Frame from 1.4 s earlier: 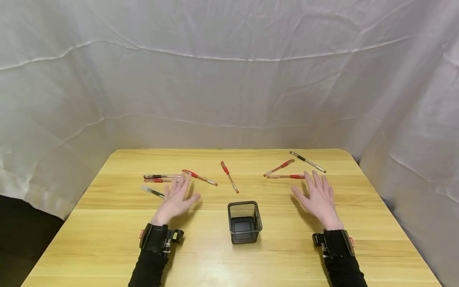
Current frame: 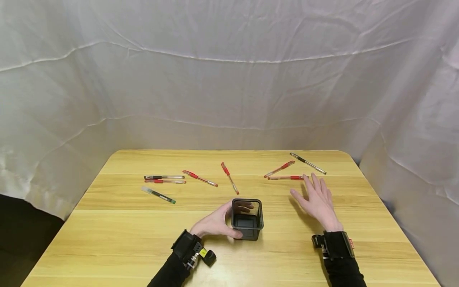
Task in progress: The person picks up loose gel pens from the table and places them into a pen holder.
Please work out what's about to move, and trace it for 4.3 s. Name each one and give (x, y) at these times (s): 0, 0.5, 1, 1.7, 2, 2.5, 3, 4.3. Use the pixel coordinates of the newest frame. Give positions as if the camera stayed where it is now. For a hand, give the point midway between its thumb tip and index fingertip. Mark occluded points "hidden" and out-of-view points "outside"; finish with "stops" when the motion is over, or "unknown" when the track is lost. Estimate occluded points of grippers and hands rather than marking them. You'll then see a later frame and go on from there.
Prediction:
red gel pen: (285, 178) (285, 178) (287, 178) (287, 178) (287, 179) (289, 178) (295, 174) (295, 172)

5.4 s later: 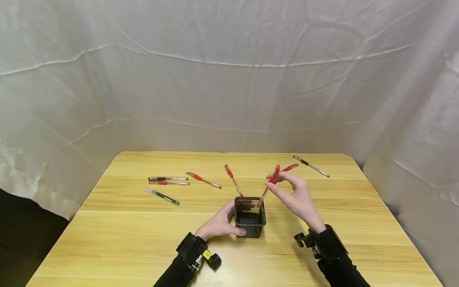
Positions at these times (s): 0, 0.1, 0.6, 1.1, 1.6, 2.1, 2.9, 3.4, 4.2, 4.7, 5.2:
red gel pen: (268, 186) (267, 187) (262, 196) (257, 208) stops
red gel pen: (283, 171) (283, 171) (283, 171) (283, 171) (283, 171) (283, 171) (283, 171) (282, 171) (287, 180) stops
right hand: (269, 182) (267, 183) (261, 192) (283, 179) (297, 174) (290, 171) (281, 167) (278, 170) (289, 177) (290, 180) (292, 180)

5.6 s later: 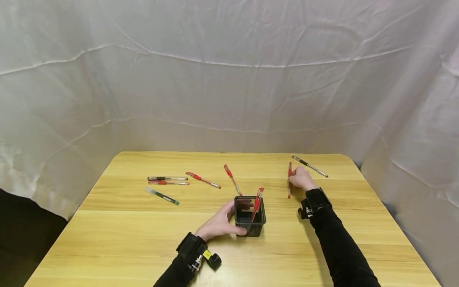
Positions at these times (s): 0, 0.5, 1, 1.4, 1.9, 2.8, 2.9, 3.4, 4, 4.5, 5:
red gel pen: (290, 179) (289, 177) (289, 173) (289, 172) (290, 173) (271, 188) (270, 189) (264, 197) (244, 213) stops
right hand: (292, 181) (291, 175) (291, 171) (290, 170) (290, 172) (273, 190) (272, 192) (267, 197) (272, 197) (289, 184) (293, 177)

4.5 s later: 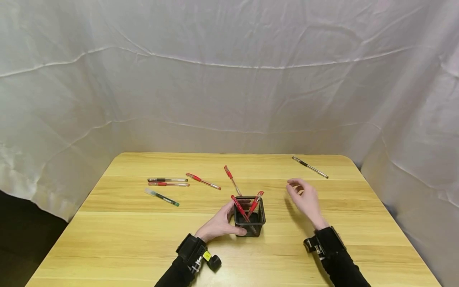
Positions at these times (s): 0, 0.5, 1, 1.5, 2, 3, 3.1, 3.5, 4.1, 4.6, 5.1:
black gel pen: (311, 167) (311, 167) (311, 167) (311, 167) (310, 167) (305, 170) (305, 172) (302, 177) (300, 184) (298, 186) (298, 189)
right hand: (289, 185) (294, 178) (299, 174) (303, 172) (306, 172) (305, 175) (305, 176) (305, 184) (305, 189) stops

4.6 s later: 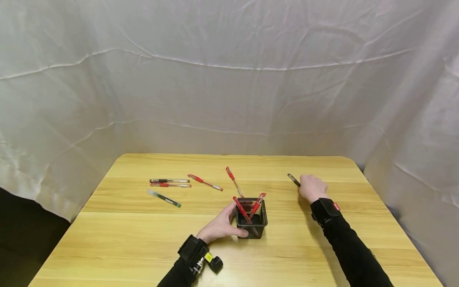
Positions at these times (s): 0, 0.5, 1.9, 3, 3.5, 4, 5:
black gel pen: (301, 187) (301, 190) (294, 200) (286, 191) (288, 189) (284, 190) (264, 200)
right hand: (304, 188) (304, 188) (293, 199) (287, 192) (289, 192) (284, 194) (269, 202)

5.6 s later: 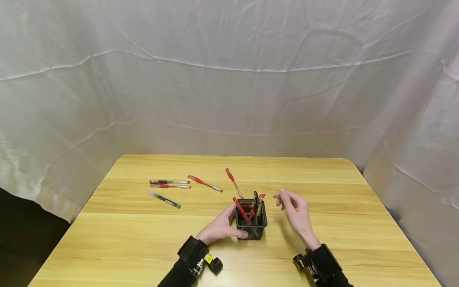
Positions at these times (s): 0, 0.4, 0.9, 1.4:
left hand: (251, 218) (251, 218) (250, 211) (244, 207)
right hand: (278, 196) (267, 199) (259, 209) (255, 213)

